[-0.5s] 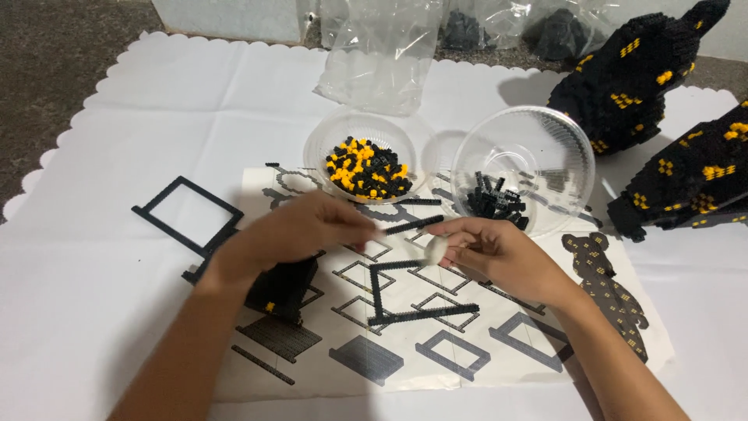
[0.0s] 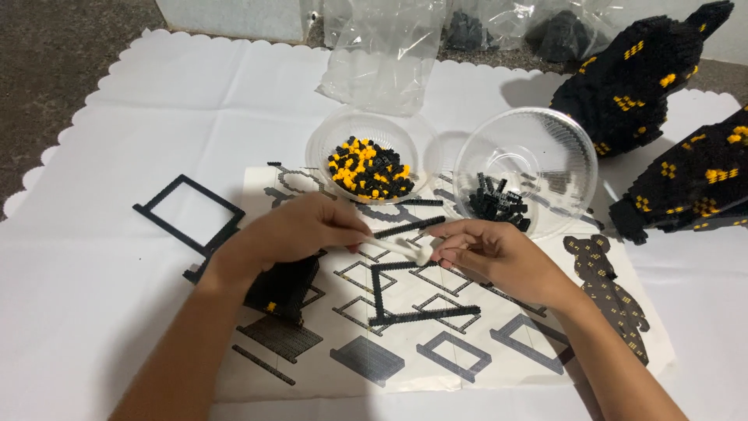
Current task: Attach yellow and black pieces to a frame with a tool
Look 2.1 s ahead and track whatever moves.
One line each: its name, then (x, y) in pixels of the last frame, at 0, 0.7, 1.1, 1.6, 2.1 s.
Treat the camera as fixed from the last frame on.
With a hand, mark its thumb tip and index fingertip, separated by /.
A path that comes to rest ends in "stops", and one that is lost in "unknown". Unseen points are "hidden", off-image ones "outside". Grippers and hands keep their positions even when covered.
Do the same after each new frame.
small white plastic hammer: (403, 249) (415, 231) (409, 250) (377, 246) (368, 251)
left hand: (362, 233)/(374, 232) (367, 222)/(381, 217) (368, 233)/(378, 235) (343, 230)/(353, 228) (330, 233)/(339, 230)

